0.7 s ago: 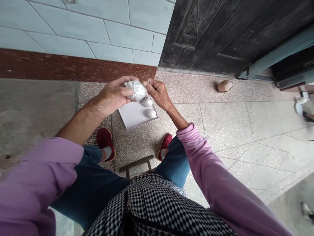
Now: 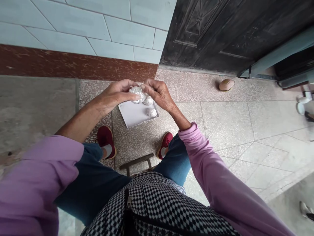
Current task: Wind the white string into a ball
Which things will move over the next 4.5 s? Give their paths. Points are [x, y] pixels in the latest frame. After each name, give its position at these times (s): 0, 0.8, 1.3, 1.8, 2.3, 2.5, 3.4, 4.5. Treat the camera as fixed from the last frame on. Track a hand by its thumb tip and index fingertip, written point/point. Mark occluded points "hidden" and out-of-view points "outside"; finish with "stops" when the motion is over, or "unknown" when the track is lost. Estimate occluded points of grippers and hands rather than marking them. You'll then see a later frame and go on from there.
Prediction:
large white string ball: [137, 94] [128, 78] [130, 85] [143, 98] [124, 76] [117, 71] [140, 96] [136, 94]
left hand: [143, 100]/[140, 89] [132, 83]/[124, 72] [139, 92]/[127, 79] [140, 104]/[142, 88] [125, 83]/[116, 71] [123, 74]/[108, 67] [135, 99]/[141, 89] [136, 100]/[135, 88]
right hand: [133, 78]/[146, 93] [126, 89]/[141, 98] [122, 92]/[139, 101] [133, 74]/[149, 89] [132, 88]/[143, 97] [128, 95]/[139, 101] [130, 75]/[146, 89] [131, 76]/[141, 93]

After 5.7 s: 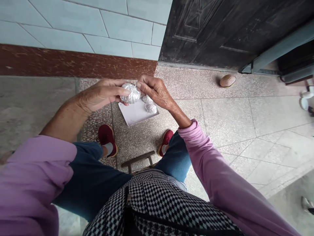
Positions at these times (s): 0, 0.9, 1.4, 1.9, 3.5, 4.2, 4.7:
large white string ball: [130, 93] [130, 88] [135, 82] [139, 80] [134, 83] [130, 100] [145, 73]
left hand: [131, 94]/[135, 90] [132, 86]/[132, 84] [130, 76]/[128, 85] [134, 92]/[128, 90] unknown
right hand: [126, 80]/[140, 93] [131, 101]/[119, 78] [129, 94]/[123, 70] [129, 93]/[127, 70] [128, 89]/[126, 73] [128, 107]/[122, 80] [136, 82]/[138, 60]

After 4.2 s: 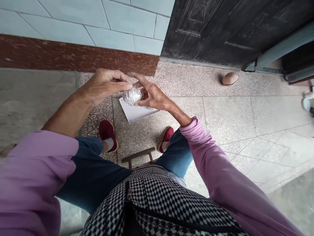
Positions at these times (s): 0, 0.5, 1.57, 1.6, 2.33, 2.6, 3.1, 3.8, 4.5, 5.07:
large white string ball: [132, 96] [147, 68] [134, 89] [134, 89] [142, 71] [146, 69] [136, 76] [147, 71] [135, 95] [132, 90]
left hand: [131, 89]/[128, 87] [141, 89]/[137, 93] [139, 77]/[126, 80] [139, 77]/[125, 80] [138, 76]/[129, 84] [140, 87]/[136, 91] [147, 84]/[130, 92] [140, 92]/[141, 95] [133, 87]/[128, 82] [135, 87]/[133, 91]
right hand: [130, 102]/[123, 75] [138, 77]/[141, 55] [130, 98]/[127, 82] [131, 98]/[127, 83] [123, 79]/[131, 65] [121, 88]/[122, 65] [139, 87]/[127, 72] [145, 81]/[140, 59] [129, 104]/[127, 78] [132, 98]/[125, 81]

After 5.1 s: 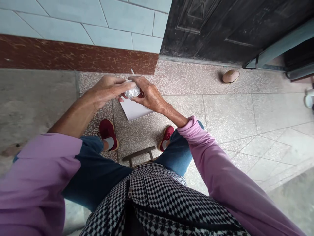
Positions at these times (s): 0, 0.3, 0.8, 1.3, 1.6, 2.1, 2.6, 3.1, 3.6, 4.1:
large white string ball: [132, 89] [130, 86] [131, 78] [128, 81] [135, 83] [133, 81] [124, 73] [141, 83] [127, 64] [143, 89]
left hand: [133, 86]/[132, 90] [133, 87]/[133, 81] [130, 85]/[127, 73] [132, 90]/[134, 77] [131, 88]/[136, 76] [133, 87]/[134, 79] [131, 80]/[121, 67] [136, 88]/[138, 76] [128, 66]/[120, 59] [140, 95]/[146, 89]
right hand: [131, 97]/[124, 79] [134, 88]/[129, 83] [134, 86]/[132, 91] [130, 81]/[134, 92] [135, 64]/[141, 79] [135, 55]/[141, 80] [126, 87]/[130, 96] [136, 65]/[152, 81] [130, 84]/[138, 95] [135, 71]/[150, 81]

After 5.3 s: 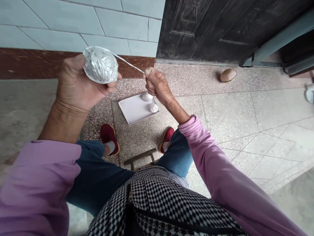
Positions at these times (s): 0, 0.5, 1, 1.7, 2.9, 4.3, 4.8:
large white string ball: [101, 65] [120, 77] [138, 88] [126, 81] [136, 93] [129, 84] [136, 90]
left hand: [101, 58]/[108, 63] [127, 84]/[115, 70] [137, 92]/[139, 87] [130, 89]/[125, 76] [133, 96]/[138, 88] [135, 86]/[129, 80] [138, 94]/[138, 87]
right hand: [146, 60]/[144, 79] [121, 83]/[137, 97] [129, 71]/[148, 82] [124, 84]/[137, 93] [132, 72]/[139, 85] [123, 85]/[132, 95] [132, 67]/[141, 84]

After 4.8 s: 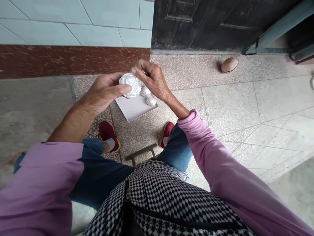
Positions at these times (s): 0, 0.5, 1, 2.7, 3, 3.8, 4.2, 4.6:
large white string ball: [130, 85] [112, 67] [125, 83] [130, 86] [105, 65] [121, 71] [129, 73] [114, 59]
left hand: [131, 89]/[132, 82] [111, 68]/[109, 63] [131, 83]/[116, 75] [131, 92]/[125, 80] [97, 64]/[103, 57] unknown
right hand: [122, 59]/[135, 78] [118, 78]/[123, 89] [120, 71]/[132, 84] [125, 64]/[137, 82] [121, 63]/[134, 85] [162, 68]/[161, 77] [123, 72]/[130, 84] [127, 86]/[129, 91]

